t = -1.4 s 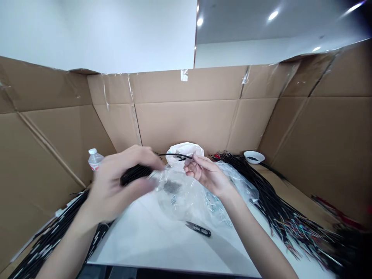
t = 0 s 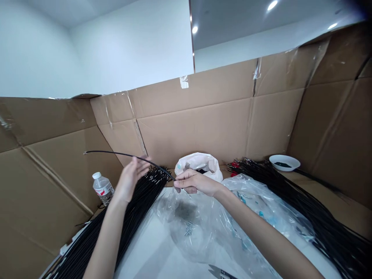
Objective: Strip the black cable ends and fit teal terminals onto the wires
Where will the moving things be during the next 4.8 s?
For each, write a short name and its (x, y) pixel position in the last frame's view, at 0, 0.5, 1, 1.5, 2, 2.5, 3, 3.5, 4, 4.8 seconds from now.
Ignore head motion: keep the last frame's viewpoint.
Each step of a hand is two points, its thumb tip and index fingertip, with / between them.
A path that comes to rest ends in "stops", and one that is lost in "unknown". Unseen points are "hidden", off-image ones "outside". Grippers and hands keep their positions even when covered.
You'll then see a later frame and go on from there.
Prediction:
black cable: (131, 156) (134, 169) (134, 192) (128, 198) (125, 203) (125, 198) (128, 199) stops
left hand: (135, 155)/(145, 157) (160, 167)/(161, 168) (172, 197)/(172, 202) (167, 202)/(168, 203) (163, 210)/(164, 219) (163, 210)/(163, 221) (163, 212)/(162, 226) (163, 213)/(164, 223) (166, 216)/(165, 228) (163, 216)/(164, 225)
right hand: (171, 183)/(179, 193) (179, 186)/(181, 195) (170, 202)/(175, 208) (169, 205)/(170, 207) (167, 213)/(169, 214) (163, 211)/(166, 213) (162, 218)/(168, 217) (162, 216)/(167, 214) (164, 219)/(168, 217) (165, 217)/(168, 218)

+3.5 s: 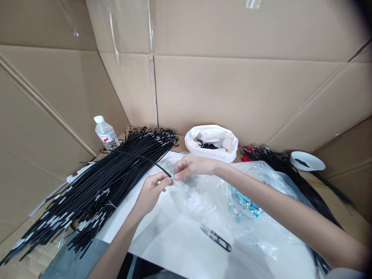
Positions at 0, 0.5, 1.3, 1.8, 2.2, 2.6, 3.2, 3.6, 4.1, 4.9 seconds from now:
left hand: (172, 178)/(172, 187) (175, 182)/(171, 191) (173, 182)/(171, 189) (173, 186)/(167, 195) (170, 184)/(161, 193) (172, 184)/(165, 192) (173, 186)/(171, 192) (169, 187)/(167, 190) (166, 190)/(157, 181) (164, 189)/(152, 183)
right hand: (173, 183)/(177, 180) (173, 184)/(177, 183) (175, 183)/(177, 184) (175, 189)/(177, 188) (169, 184)/(172, 185) (168, 181)/(172, 184) (165, 181)/(170, 182) (163, 181)/(168, 183) stops

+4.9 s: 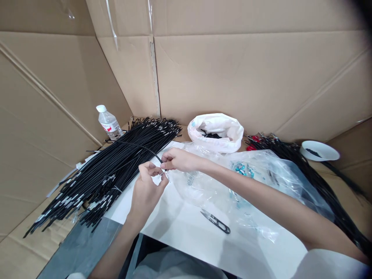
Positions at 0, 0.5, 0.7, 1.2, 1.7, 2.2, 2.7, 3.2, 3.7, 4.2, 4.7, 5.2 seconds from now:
black cable: (131, 143) (129, 143) (128, 143) (128, 143) (130, 146) (130, 146) (131, 150) stops
left hand: (165, 175)/(153, 169) (164, 171)/(151, 161) (163, 175)/(150, 166) (161, 173)/(147, 167) (162, 175)/(149, 171) (167, 176)/(154, 169) (164, 180)/(152, 178) (162, 181)/(154, 175) (165, 181)/(154, 173) (164, 181)/(152, 174) (164, 180)/(151, 174) (165, 182)/(154, 176)
right hand: (162, 167)/(170, 167) (157, 166)/(165, 169) (160, 169)/(166, 171) (158, 173)/(162, 172) (167, 180)/(164, 174) (167, 179)/(165, 169) (166, 183)/(164, 172) (165, 182)/(164, 172) (164, 184)/(165, 176) (163, 184)/(163, 175) (163, 184)/(164, 176) (167, 182)/(166, 176)

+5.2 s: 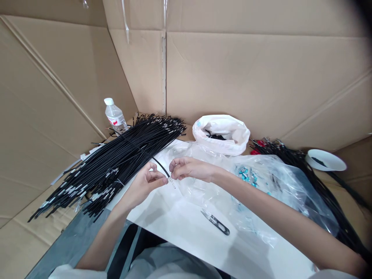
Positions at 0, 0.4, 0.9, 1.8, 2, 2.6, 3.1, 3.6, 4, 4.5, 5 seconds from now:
black cable: (135, 143) (134, 143) (140, 146) (173, 108) (186, 98) (185, 107) (169, 98) (181, 105) (183, 106) (170, 108) (172, 120)
black thread snips: (216, 223) (216, 223) (216, 223) (220, 218) (228, 211) (222, 170) (208, 171) (208, 175) (211, 171) (208, 172) (204, 172)
left hand: (169, 178)/(158, 172) (166, 177)/(168, 176) (166, 161)/(172, 166) (214, 139)/(201, 142) (221, 133)/(205, 135) (215, 138)/(200, 139) (211, 143)/(198, 143) (215, 147)/(201, 146) (216, 150)/(204, 150) (211, 154)/(200, 155) (206, 156)/(196, 156)
right hand: (172, 178)/(171, 173) (176, 171)/(174, 178) (176, 170)/(175, 172) (226, 222)/(223, 224) (231, 215)/(230, 219) (222, 164)/(215, 171) (206, 162)/(203, 172) (208, 166)/(205, 176) (208, 164)/(208, 175) (206, 165)/(208, 175) (203, 167)/(206, 174)

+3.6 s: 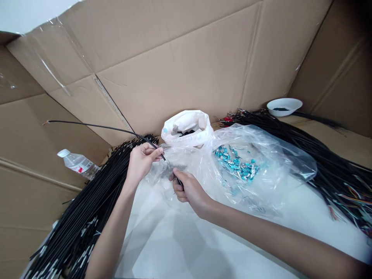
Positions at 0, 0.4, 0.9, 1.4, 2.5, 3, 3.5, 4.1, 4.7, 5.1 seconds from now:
black cable: (109, 127) (114, 127) (101, 135) (117, 144) (99, 152) (110, 152) (105, 151) (104, 153) (107, 155) (102, 156)
left hand: (167, 148)/(160, 153) (170, 150)/(164, 155) (171, 155)/(164, 162) (170, 160)/(164, 164) stops
right hand: (174, 168)/(173, 180) (174, 166)/(175, 178) (176, 168)/(178, 177) stops

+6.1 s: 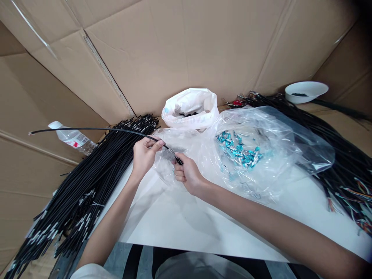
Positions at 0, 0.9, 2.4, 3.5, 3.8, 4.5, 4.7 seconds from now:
black cable: (102, 129) (99, 125) (91, 131) (108, 119) (108, 120) (111, 95) (108, 84)
left hand: (165, 141)/(162, 142) (166, 142)/(164, 144) (166, 143)/(164, 145) (164, 143)/(163, 144) (163, 143)/(162, 144) (157, 139)/(151, 127) (157, 140)/(150, 126)

